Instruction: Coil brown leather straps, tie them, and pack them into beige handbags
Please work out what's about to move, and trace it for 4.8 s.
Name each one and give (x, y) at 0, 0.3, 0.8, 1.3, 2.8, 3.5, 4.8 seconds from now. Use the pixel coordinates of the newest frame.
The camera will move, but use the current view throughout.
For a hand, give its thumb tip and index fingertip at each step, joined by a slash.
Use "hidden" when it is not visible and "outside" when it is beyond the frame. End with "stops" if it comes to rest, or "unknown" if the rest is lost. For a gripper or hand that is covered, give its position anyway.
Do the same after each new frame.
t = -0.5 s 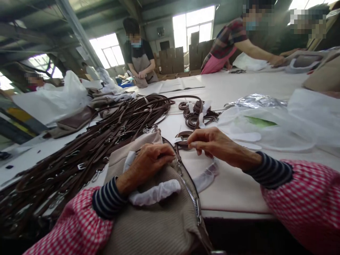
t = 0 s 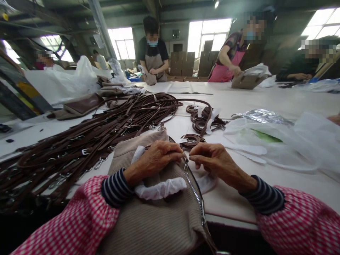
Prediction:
beige ribbed handbag: (155, 202) (157, 200) (155, 199) (155, 166) (157, 192) (146, 189) (149, 193)
right hand: (188, 157)/(189, 160) (185, 150)/(186, 152) (182, 156)/(183, 158) (183, 155)/(184, 158) (185, 141)/(192, 142) (183, 148)/(186, 145) (165, 151)/(165, 153)

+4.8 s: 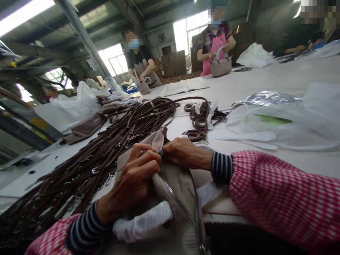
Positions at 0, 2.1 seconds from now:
beige ribbed handbag: (158, 202) (141, 207)
left hand: (156, 168)/(160, 177) (134, 172)/(145, 180)
right hand: (169, 155)/(169, 158) (194, 136)/(199, 136)

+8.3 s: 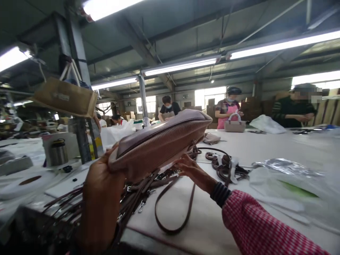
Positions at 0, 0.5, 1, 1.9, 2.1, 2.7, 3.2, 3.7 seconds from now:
beige ribbed handbag: (162, 145) (189, 175) (189, 188) (189, 204) (198, 202) (184, 225) (186, 230) (185, 227)
right hand: (178, 166)/(175, 159) (229, 166)/(221, 164) unknown

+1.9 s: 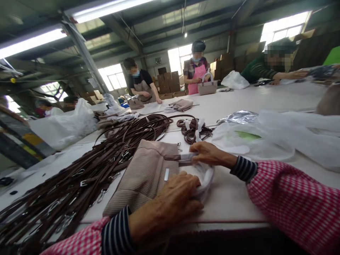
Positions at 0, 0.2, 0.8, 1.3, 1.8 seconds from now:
beige ribbed handbag: (148, 177) (143, 179) (142, 196) stops
left hand: (201, 204)/(198, 193) (195, 170)/(185, 178) (154, 159)/(171, 147) (161, 147)/(158, 154) (163, 150)/(159, 157)
right hand: (195, 161)/(194, 160) (184, 137)/(181, 141) (173, 175)/(166, 168) (178, 164)/(172, 162) (171, 150)/(171, 151)

